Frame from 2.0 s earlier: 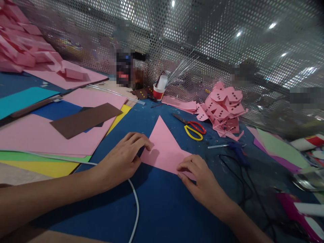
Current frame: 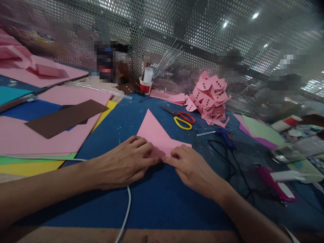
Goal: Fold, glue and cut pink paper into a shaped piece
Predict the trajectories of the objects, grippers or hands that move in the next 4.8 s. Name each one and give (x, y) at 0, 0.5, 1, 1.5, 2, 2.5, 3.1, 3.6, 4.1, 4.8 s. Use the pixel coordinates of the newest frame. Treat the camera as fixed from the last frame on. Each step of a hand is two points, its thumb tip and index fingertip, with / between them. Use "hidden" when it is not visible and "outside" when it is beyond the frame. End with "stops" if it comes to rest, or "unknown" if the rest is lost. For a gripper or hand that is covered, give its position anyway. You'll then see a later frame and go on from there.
left hand: (147, 167)/(159, 162) (144, 165)/(156, 162) (141, 161)/(151, 162) (142, 158)/(147, 161) (147, 153)/(144, 155) (142, 152)/(146, 152) (135, 151)/(144, 153) (132, 150)/(146, 153) (129, 148)/(143, 151) (127, 151)/(143, 152)
right hand: (176, 163)/(163, 162) (179, 165)/(170, 166) (182, 165)/(175, 168) (179, 160)/(180, 165) (176, 160)/(174, 158) (181, 162)/(175, 158) (192, 164)/(180, 158) (197, 165)/(179, 158) (200, 166)/(180, 158) (197, 162)/(181, 158)

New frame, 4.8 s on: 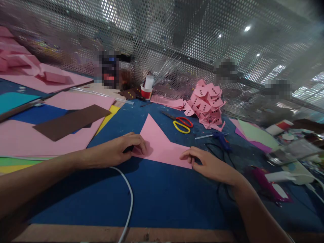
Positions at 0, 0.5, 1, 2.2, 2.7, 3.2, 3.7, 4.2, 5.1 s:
folded pink paper triangle: (155, 142) (155, 142) (158, 147) (171, 145) (171, 147) (177, 134) (154, 144) (135, 177) (135, 180)
left hand: (129, 153)/(144, 154) (130, 143)/(144, 140) (136, 140)/(146, 136) (166, 129)/(169, 121) (167, 130)/(171, 126) (163, 115)/(166, 115) (145, 117)/(150, 109) (135, 150)/(143, 145) (158, 153)/(167, 147)
right hand: (195, 164)/(180, 160) (179, 156)/(179, 149) (183, 151)/(177, 147) (208, 142)/(204, 139) (210, 142)/(207, 139) (222, 136)/(218, 131) (209, 131)/(211, 122) (178, 143)/(177, 134) (181, 144)/(177, 142)

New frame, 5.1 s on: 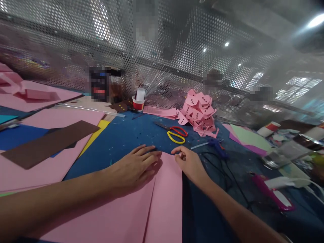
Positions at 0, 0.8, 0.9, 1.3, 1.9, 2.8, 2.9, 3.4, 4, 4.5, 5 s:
folded pink paper triangle: (127, 206) (127, 208) (127, 208) (128, 208) (126, 210) (127, 208) (127, 208) (130, 205) (131, 202) (130, 200) (132, 199)
pink rectangular paper strip: hidden hidden hidden hidden (167, 195) (170, 192) (169, 192) (172, 185) (172, 186) (171, 183) (171, 182)
left hand: (153, 169)/(162, 161) (154, 169)/(163, 161) (153, 169)/(163, 160) (153, 176)/(163, 163) (153, 177)/(163, 163) (153, 177)/(161, 163) (153, 178)/(161, 163) (153, 178)/(164, 160) stops
right hand: (177, 156)/(172, 155) (177, 157)/(174, 155) (177, 154)/(175, 153) (176, 152)/(176, 149) (177, 160)/(170, 161) (176, 161)/(170, 161) (176, 162)/(170, 162) (176, 154)/(173, 153) (176, 160)/(170, 159) (174, 157)/(171, 154) (176, 162)/(170, 162)

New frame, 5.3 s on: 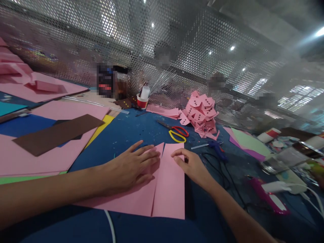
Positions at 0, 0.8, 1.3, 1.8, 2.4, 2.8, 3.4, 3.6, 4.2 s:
folded pink paper triangle: (134, 191) (135, 187) (136, 182) (136, 180) (138, 177) (138, 176) (138, 171) stops
pink rectangular paper strip: (171, 178) (171, 176) (172, 172) (171, 173) (173, 170) (172, 172) (173, 167) stops
left hand: (153, 177)/(163, 161) (153, 180)/(162, 163) (153, 176)/(162, 162) (154, 181)/(162, 165) (153, 185)/(164, 166) (153, 185)/(163, 167) (153, 181)/(163, 167) (153, 186)/(162, 170) (152, 183)/(163, 167)
right hand: (176, 158)/(171, 157) (176, 163)/(170, 162) (175, 161)/(170, 158) (176, 164)/(170, 164) (174, 159)/(171, 157) (176, 164)/(169, 163) (174, 162)/(170, 158) stops

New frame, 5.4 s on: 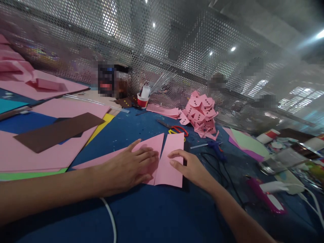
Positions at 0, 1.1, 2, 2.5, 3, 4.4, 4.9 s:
folded pink paper triangle: (136, 162) (136, 160) (136, 159) (137, 155) stops
left hand: (152, 177)/(161, 163) (151, 181)/(159, 172) (152, 183)/(161, 171) (147, 193)/(158, 176) (147, 192)/(160, 175) (146, 192)/(160, 180) (145, 191)/(158, 181)
right hand: (172, 161)/(168, 158) (173, 162)/(168, 161) (173, 168)/(167, 167) (169, 170)/(166, 167) (173, 173)/(166, 172) (173, 177)/(167, 176) (174, 178)/(167, 177)

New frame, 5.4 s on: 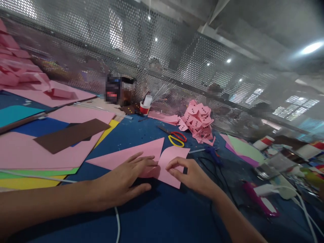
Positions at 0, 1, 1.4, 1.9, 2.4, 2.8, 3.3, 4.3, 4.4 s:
folded pink paper triangle: (138, 156) (129, 166) (135, 160) (135, 160) (135, 160) (138, 162) (138, 159) (142, 144) (142, 144)
pink rectangular paper strip: (172, 164) (170, 144) (162, 111) (162, 114) (163, 118) stops
left hand: (148, 185)/(157, 167) (143, 162)/(149, 151) (141, 169)/(148, 167) (140, 168)/(147, 166) (142, 168)/(147, 168) (135, 147)/(138, 145) (132, 141)/(133, 140) (130, 127)/(130, 132) (129, 127)/(129, 130)
right hand: (170, 170)/(166, 171) (186, 129)/(184, 127) (176, 107)/(173, 105) unknown

